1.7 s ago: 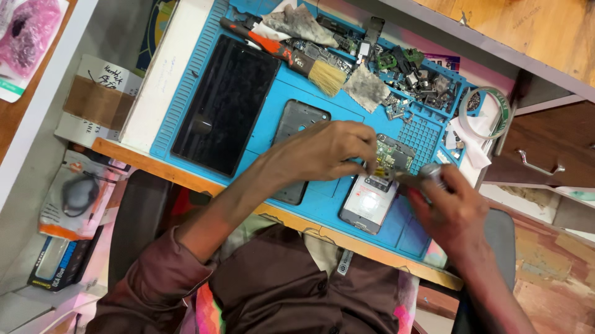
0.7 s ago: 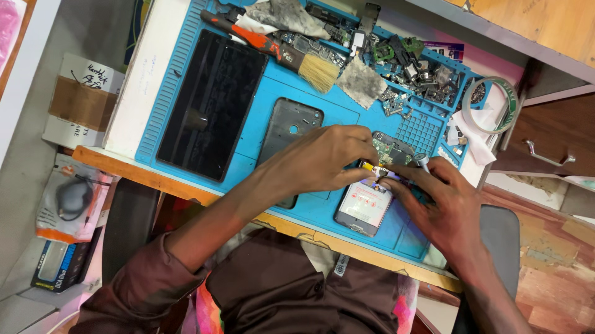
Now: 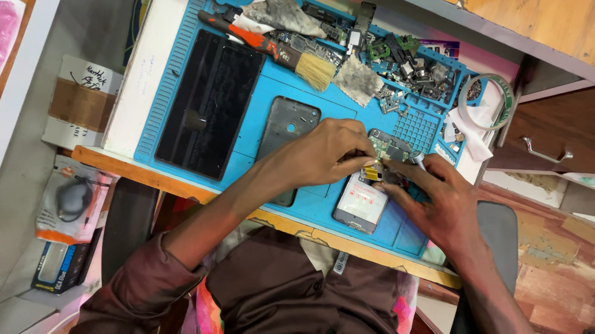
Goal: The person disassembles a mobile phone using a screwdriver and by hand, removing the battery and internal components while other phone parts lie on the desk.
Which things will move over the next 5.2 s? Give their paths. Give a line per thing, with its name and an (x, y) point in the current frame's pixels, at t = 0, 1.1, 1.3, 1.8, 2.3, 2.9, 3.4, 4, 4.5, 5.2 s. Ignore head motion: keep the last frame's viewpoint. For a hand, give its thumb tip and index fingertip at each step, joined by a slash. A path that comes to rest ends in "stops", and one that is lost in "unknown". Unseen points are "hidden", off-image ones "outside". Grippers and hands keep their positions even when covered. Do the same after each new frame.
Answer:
grey precision screwdriver: (420, 164) (427, 160) (452, 165) (433, 162) (418, 137) (417, 137) (418, 137) (407, 129) (409, 131) (425, 163)
left hand: (367, 163)/(372, 155) (368, 168)/(374, 157) (373, 152)/(374, 139) (387, 147)/(375, 142) (364, 161)/(375, 156) (356, 176)/(358, 170) (356, 175)/(361, 170) (363, 168)/(405, 162) (358, 168)/(375, 166) (365, 181)/(370, 157)
right hand: (387, 189)/(396, 160) (395, 175)/(399, 156) (409, 160)/(420, 143) (399, 157)/(407, 137) (388, 142)/(396, 136) (390, 137)/(398, 140) (386, 146)/(393, 136) (383, 140)/(391, 136) (384, 146)/(393, 138) (408, 179)/(403, 158)

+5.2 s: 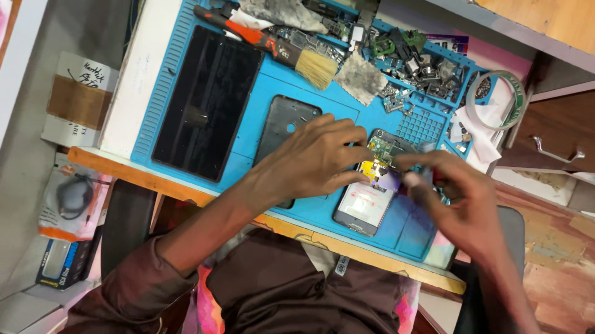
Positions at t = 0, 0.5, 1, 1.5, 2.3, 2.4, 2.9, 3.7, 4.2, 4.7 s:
grey precision screwdriver: (426, 165) (431, 155) (414, 168) (414, 169) (421, 165) (421, 167) (396, 182) (400, 149) (415, 140) (409, 137)
left hand: (364, 184)/(369, 159) (364, 187)/(365, 162) (360, 188)/(367, 164) (360, 188)/(364, 167) (362, 188)/(364, 168) (362, 188)/(364, 169) (361, 183)/(367, 163) (345, 173)/(342, 173) stops
right hand: (408, 182)/(404, 160) (412, 158)/(457, 118) (412, 167)/(434, 142) (416, 170)/(435, 138) (414, 165)/(439, 151) (414, 165)/(440, 152) (402, 178)/(405, 175) (415, 158)/(406, 116) (407, 152)/(434, 96) (405, 151)/(417, 99)

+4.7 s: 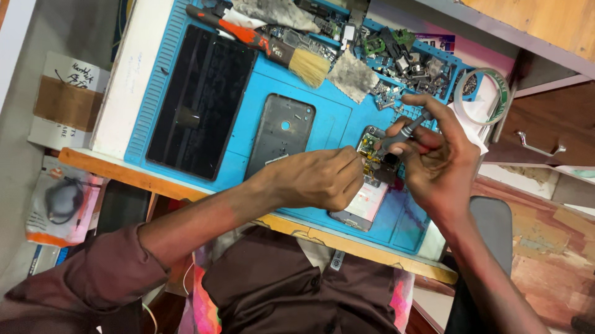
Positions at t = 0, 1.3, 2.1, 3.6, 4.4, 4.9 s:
grey precision screwdriver: (404, 133) hidden (411, 150) (405, 178) (443, 139) (456, 124)
left hand: (339, 170)/(338, 168) (344, 169)/(343, 169) (347, 172)/(341, 174) (363, 157)/(361, 142) (361, 170)/(373, 168) (346, 175)/(370, 169)
right hand: (401, 146)/(412, 95) (393, 171)/(385, 160) (387, 189)/(390, 155) (376, 195)/(380, 174) (442, 147)/(453, 107) (449, 119)/(464, 83)

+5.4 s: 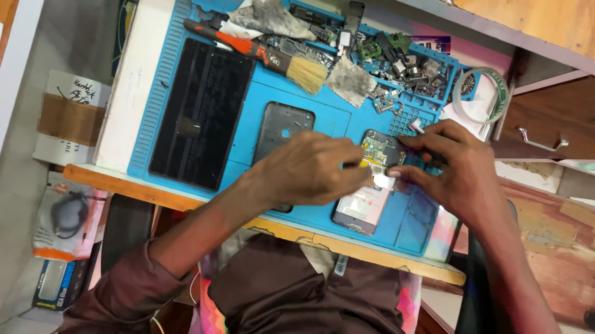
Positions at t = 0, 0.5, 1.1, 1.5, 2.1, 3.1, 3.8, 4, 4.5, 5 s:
grey precision screwdriver: (420, 137) (422, 137) (429, 139) (430, 144) (416, 155) stops
left hand: (364, 177)/(360, 174) (364, 137)/(359, 138) (367, 142)/(354, 137) (363, 147)/(352, 143) (374, 165)/(350, 142) (381, 160)/(374, 155) (393, 141)/(395, 135) (398, 136)/(388, 137) (395, 130)/(398, 121) (391, 130)/(393, 119)
right hand: (393, 173)/(405, 138) (391, 179)/(403, 142) (391, 180)/(403, 139) (393, 174)/(404, 139) (389, 174)/(401, 151) (390, 174)/(402, 155) (385, 169)/(395, 154) (386, 167)/(397, 155) (387, 164)/(399, 153) (385, 164)/(392, 144)

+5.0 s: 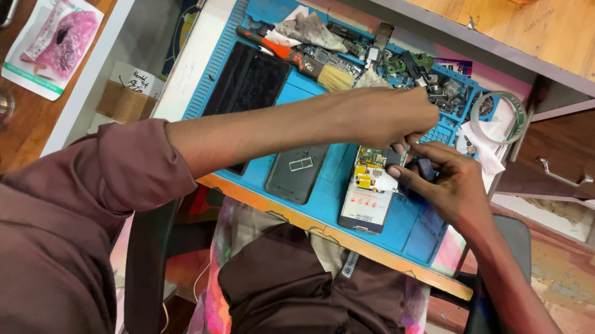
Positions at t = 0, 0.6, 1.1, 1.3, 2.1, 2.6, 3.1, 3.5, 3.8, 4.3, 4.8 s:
opened smartphone with white battery: (375, 181) (376, 180) (378, 182) (375, 183) (390, 196) (390, 203) (386, 193) (398, 205) (400, 205) (394, 176) (389, 177)
grey precision screwdriver: (424, 165) (426, 163) (427, 164) (425, 164) (432, 171) (437, 181) (435, 166) (449, 201) (449, 203) (442, 162) (440, 160)
left hand: (404, 142)/(406, 131) (406, 145)/(428, 131) (393, 143)/(399, 131) (389, 151)/(390, 142) (395, 193)/(391, 164) (383, 196)/(372, 177) (379, 175)/(369, 158) (365, 193)/(373, 182) (366, 194)/(375, 180) (373, 153)/(390, 132) (356, 150)/(392, 122)
right hand: (396, 172)/(404, 155) (398, 172)/(405, 150) (398, 171)/(406, 154) (397, 172)/(404, 152) (410, 199)/(419, 178) (413, 205)/(425, 184) (415, 189)/(426, 171) (414, 217)/(440, 201) (413, 216)/(438, 201) (413, 174)/(428, 158) (416, 170)/(427, 156)

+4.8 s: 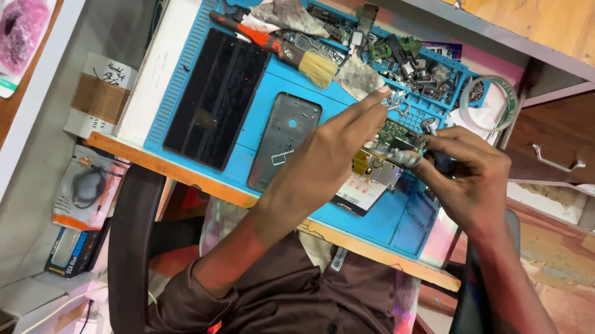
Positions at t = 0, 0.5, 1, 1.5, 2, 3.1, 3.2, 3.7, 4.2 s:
opened smartphone with white battery: (381, 167) (375, 165) (378, 161) (403, 144) (402, 153) (388, 162) stops
grey precision screwdriver: (437, 147) (430, 153) (427, 165) (428, 162) (437, 168) (436, 180) (435, 179) (433, 183) hidden
small black plastic cover strip: (392, 155) (303, 153) stops
left hand: (343, 140)/(380, 109) (266, 149)/(277, 148) (336, 198)/(329, 181) (367, 180)/(361, 157) (369, 189)/(379, 169) (364, 207)/(368, 193) (362, 208)/(370, 193) (357, 210)/(369, 196) (363, 209)/(376, 191)
right hand: (412, 158)/(424, 142) (410, 147)/(408, 149) (418, 135)/(410, 140) (444, 132)/(427, 126) (442, 130)/(431, 133) (436, 127)/(429, 114) (435, 127)/(428, 113) (432, 129)/(429, 112) (427, 130)/(428, 110)

